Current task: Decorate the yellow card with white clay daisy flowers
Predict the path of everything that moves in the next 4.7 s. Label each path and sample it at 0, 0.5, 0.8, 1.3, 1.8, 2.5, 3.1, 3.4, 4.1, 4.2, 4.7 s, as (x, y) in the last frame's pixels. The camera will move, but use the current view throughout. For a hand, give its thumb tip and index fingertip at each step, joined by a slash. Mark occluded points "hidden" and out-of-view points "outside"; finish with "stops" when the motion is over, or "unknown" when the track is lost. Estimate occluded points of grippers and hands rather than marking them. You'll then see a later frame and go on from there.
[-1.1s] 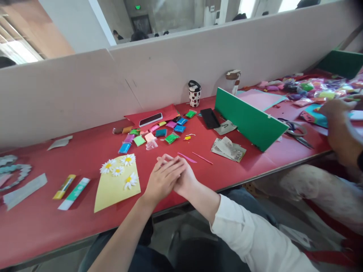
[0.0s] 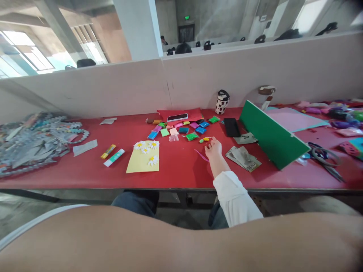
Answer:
yellow card: (143, 158) (143, 158) (142, 160) (149, 155) (164, 163) (168, 173) stops
large white clay daisy: (139, 146) (139, 146) (139, 146) (139, 146) (139, 146) (139, 146) (159, 160) stops
white clay daisy with uneven petals: (153, 161) (153, 161) (153, 161) (153, 161) (153, 161) (178, 168) (178, 168) (178, 169) (178, 173) stops
small green clay ball: (209, 145) (199, 141) stops
right hand: (212, 135)/(210, 137) (181, 158)/(177, 152) (155, 176)/(158, 170) (154, 165)/(155, 165) (173, 176)/(172, 178) (185, 174)/(183, 161) (181, 177)/(177, 163) (182, 176)/(177, 160) (181, 179)/(174, 165) (180, 179)/(174, 166) (178, 180)/(173, 164)

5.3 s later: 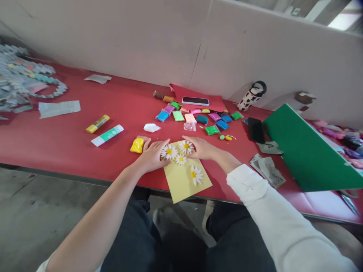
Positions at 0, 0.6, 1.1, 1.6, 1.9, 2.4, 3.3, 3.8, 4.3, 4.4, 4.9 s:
large white clay daisy: (170, 152) (172, 172) (181, 181) stops
medium white clay daisy: (187, 147) (186, 145) (175, 147) (176, 147) (176, 147) (176, 147) (174, 154) stops
small white clay daisy: (181, 159) (181, 159) (181, 159) (181, 159) (181, 159) (185, 161) (192, 156) stops
white clay daisy with uneven petals: (196, 175) (196, 175) (196, 175) (195, 174) (195, 176) (195, 176) (198, 174) (198, 173) (202, 169) (201, 170) (201, 166)
left hand: (171, 160)/(169, 140) (170, 182)/(175, 156) (179, 196)/(185, 165) (177, 150)/(177, 137) (181, 149)/(181, 140) (178, 152)/(179, 138) (174, 162)/(178, 140) (171, 158)/(168, 136) (167, 156)/(164, 134) stops
right hand: (186, 157)/(182, 136) (189, 153)/(183, 135) (182, 151)/(178, 136) (200, 184)/(194, 167) (189, 167)/(189, 156) (184, 164)/(185, 154) (204, 172)/(199, 164) (202, 177)/(197, 169) (207, 172)/(203, 165) (207, 174)/(204, 166) (203, 163)/(200, 159)

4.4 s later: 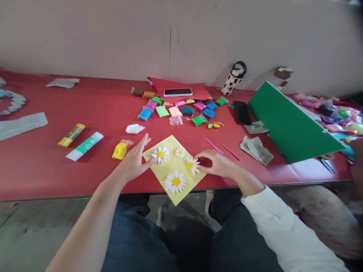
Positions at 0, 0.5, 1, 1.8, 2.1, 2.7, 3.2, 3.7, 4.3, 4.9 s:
white clay daisy with uneven petals: (192, 165) (191, 161) (170, 138) (178, 148) (196, 172) (178, 137) (178, 139) (181, 143) (182, 138) (177, 140)
left hand: (156, 158)/(147, 135) (156, 157)/(146, 134) (158, 157)/(147, 135) (148, 153)/(146, 139) (145, 158)/(147, 152) (150, 156)/(153, 148) stops
right hand: (199, 167)/(195, 159) (193, 157)/(191, 154) (171, 134)/(170, 134) (181, 143)/(179, 141) (197, 166)/(191, 168) (180, 131)/(177, 130) (182, 136)/(181, 136) (191, 137)/(183, 135) (189, 136)/(188, 136) (183, 142)/(184, 141)

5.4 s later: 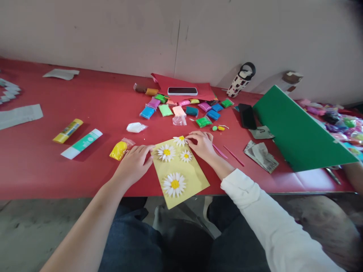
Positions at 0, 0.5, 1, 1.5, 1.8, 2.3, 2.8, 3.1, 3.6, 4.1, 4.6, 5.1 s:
white clay daisy with uneven petals: (180, 141) (179, 142) (179, 140) (179, 140) (180, 140) (180, 139) (180, 138) (181, 139) (180, 139) (167, 147) (197, 178) (198, 180)
right hand: (188, 139)/(185, 139) (186, 137)/(182, 134) (186, 137)/(185, 138) (186, 138)/(183, 138) (188, 137)/(184, 136) (198, 130)/(192, 131) (188, 138)/(185, 137) (187, 138)/(186, 139) (185, 135)/(182, 134) (172, 143)/(170, 141) (205, 170)/(199, 169) (206, 179)/(193, 178)

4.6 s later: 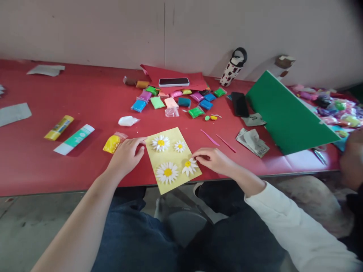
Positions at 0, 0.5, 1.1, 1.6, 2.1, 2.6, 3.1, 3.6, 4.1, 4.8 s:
medium white clay daisy: (161, 143) (161, 143) (161, 143) (161, 143) (161, 143) (161, 143) (167, 141) (162, 146) (162, 149) (169, 152)
small white clay daisy: (180, 147) (180, 147) (180, 147) (180, 147) (180, 147) (180, 147) (180, 147) (180, 148) (181, 162) (181, 162)
white clay daisy with uneven petals: (189, 166) (189, 168) (195, 168) (194, 168) (195, 168) (195, 173) stops
left hand: (142, 147)/(146, 140) (142, 148)/(146, 140) (143, 147)/(146, 139) (144, 147)/(146, 139) (143, 147)/(146, 139) (142, 148)/(147, 140) (173, 148)/(169, 128) (164, 155)/(168, 133) (163, 144)/(165, 137) (136, 189)/(137, 182)
right hand: (197, 158)/(190, 159) (197, 167)/(185, 167) (201, 169)/(194, 166) (200, 169)/(194, 165) (203, 163)/(197, 161) (211, 154)/(205, 154) (207, 153)/(201, 149) (184, 152)/(179, 145) (184, 164)/(177, 158) (205, 149)/(198, 149)

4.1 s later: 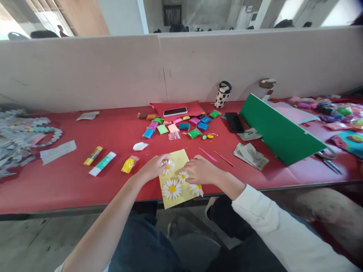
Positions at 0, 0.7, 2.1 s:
left hand: (168, 163)/(170, 156) (146, 199)/(148, 195) (157, 198)/(158, 197)
right hand: (186, 179)/(180, 174) (204, 165)/(198, 165) (208, 163)/(202, 163)

